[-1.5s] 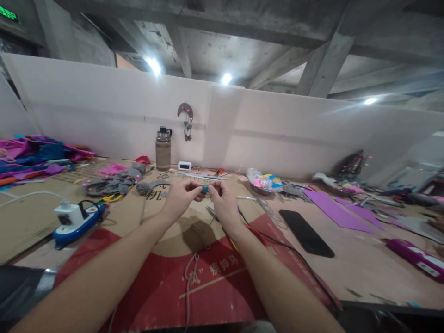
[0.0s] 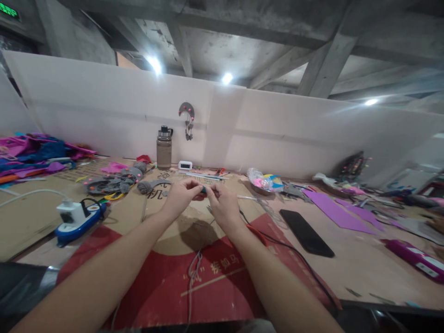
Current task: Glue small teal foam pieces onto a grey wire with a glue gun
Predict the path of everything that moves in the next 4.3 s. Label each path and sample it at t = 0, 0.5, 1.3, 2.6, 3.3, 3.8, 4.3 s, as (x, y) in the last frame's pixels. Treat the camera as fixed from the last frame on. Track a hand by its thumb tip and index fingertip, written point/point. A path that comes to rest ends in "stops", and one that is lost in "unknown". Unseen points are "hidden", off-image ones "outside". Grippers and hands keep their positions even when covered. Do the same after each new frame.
grey wire with teal foam tip: (204, 191) (204, 190) (205, 191) (198, 185) (189, 174) stops
blue glue gun: (232, 198) (232, 198) (232, 198) (232, 198) (232, 198) (222, 197) (225, 171)
left hand: (206, 187)/(204, 188) (205, 186)/(203, 188) (206, 187)/(206, 189) (198, 180)/(196, 182) (185, 171)/(185, 172) stops
right hand: (208, 188)/(206, 192) (207, 189)/(207, 195) (207, 188)/(208, 190) (206, 191)/(204, 192) (225, 192)/(227, 196) (226, 206)/(226, 204) (224, 189)/(225, 180)

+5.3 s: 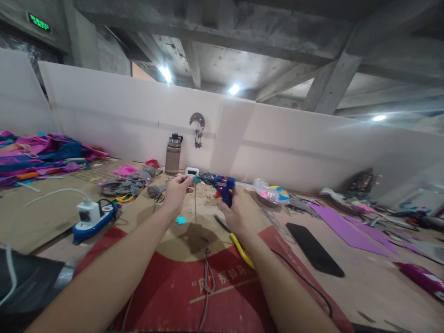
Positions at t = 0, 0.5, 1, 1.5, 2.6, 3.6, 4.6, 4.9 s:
grey wire with teal foam tip: (196, 180) (196, 180) (197, 180) (197, 180) (199, 182) (212, 192) (214, 196) (215, 197)
blue glue gun: (223, 184) (220, 185) (220, 185) (222, 186) (229, 184) (238, 206) hidden hidden
left hand: (194, 176)/(194, 178) (195, 177)/(195, 178) (195, 177)/(195, 178) (195, 177)/(195, 178) (198, 178)/(198, 179) (211, 191)/(212, 189) (215, 190)/(213, 194) (215, 193)/(213, 194)
right hand: (221, 199)/(222, 188) (220, 200)/(219, 190) (220, 200)/(219, 190) (220, 199)/(221, 185) (225, 198)/(226, 189) (213, 195)/(218, 193) (218, 194)/(217, 195) (220, 193)/(219, 195)

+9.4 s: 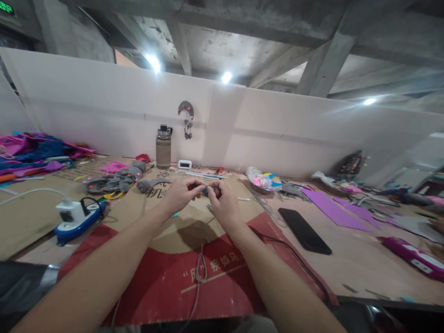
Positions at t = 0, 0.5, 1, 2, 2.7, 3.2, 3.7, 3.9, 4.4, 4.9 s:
grey wire with teal foam tip: (206, 191) (207, 190) (207, 189) (194, 178) (191, 175) stops
blue glue gun: hidden hidden hidden (221, 198) (227, 178) (217, 175) (211, 180) stops
left hand: (205, 187)/(207, 189) (206, 187)/(208, 188) (206, 187)/(207, 187) (196, 179)/(195, 179) (191, 175)/(192, 176) (188, 173)/(186, 173) (189, 173)/(187, 173) stops
right hand: (210, 188)/(208, 189) (209, 187)/(208, 189) (212, 186)/(210, 186) (227, 197)/(232, 201) (224, 189)/(224, 187) (211, 186)/(210, 184) (206, 190)/(207, 186) (206, 189)/(206, 186) (206, 190)/(206, 181) (206, 190)/(205, 181)

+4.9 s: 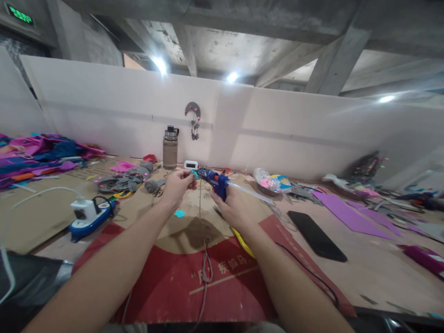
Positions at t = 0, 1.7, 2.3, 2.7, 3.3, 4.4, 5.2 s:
grey wire with teal foam tip: (196, 174) (200, 178) (200, 179) (202, 179) (210, 185) (210, 192) (208, 198)
blue glue gun: (217, 181) (228, 192) (229, 193) (227, 196) (239, 199) stops
left hand: (198, 175)/(197, 176) (199, 177)/(199, 176) (200, 176)/(200, 177) (201, 176)/(202, 179) (209, 183)/(211, 186) (212, 190)/(212, 194) (210, 197)/(211, 201)
right hand: (214, 191)/(212, 181) (225, 198)/(227, 200) (228, 201)/(231, 202) (232, 192)/(234, 193) (210, 189)/(217, 183) (215, 189)/(214, 189) (210, 198)/(209, 195)

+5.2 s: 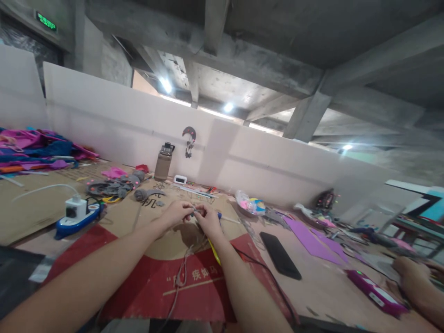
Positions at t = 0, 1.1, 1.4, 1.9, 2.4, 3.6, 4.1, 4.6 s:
grey wire with teal foam tip: (194, 211) (196, 208) (197, 208) (198, 207) (198, 208) (183, 186) (186, 188) (185, 189)
blue glue gun: (219, 216) hidden hidden hidden hidden hidden (213, 213) (215, 187)
left hand: (195, 210)/(195, 214) (196, 206)/(197, 208) (197, 206)/(199, 208) (198, 207)/(202, 205) (197, 209)/(202, 207) (181, 183)/(181, 184) (184, 186)/(184, 187) (184, 187)/(184, 187)
right hand: (195, 211)/(195, 209) (199, 205)/(199, 208) (199, 205)/(200, 208) (202, 205)/(202, 207) (201, 206)/(200, 206) (204, 203)/(197, 209) (213, 219)/(214, 220) (209, 200)/(212, 193)

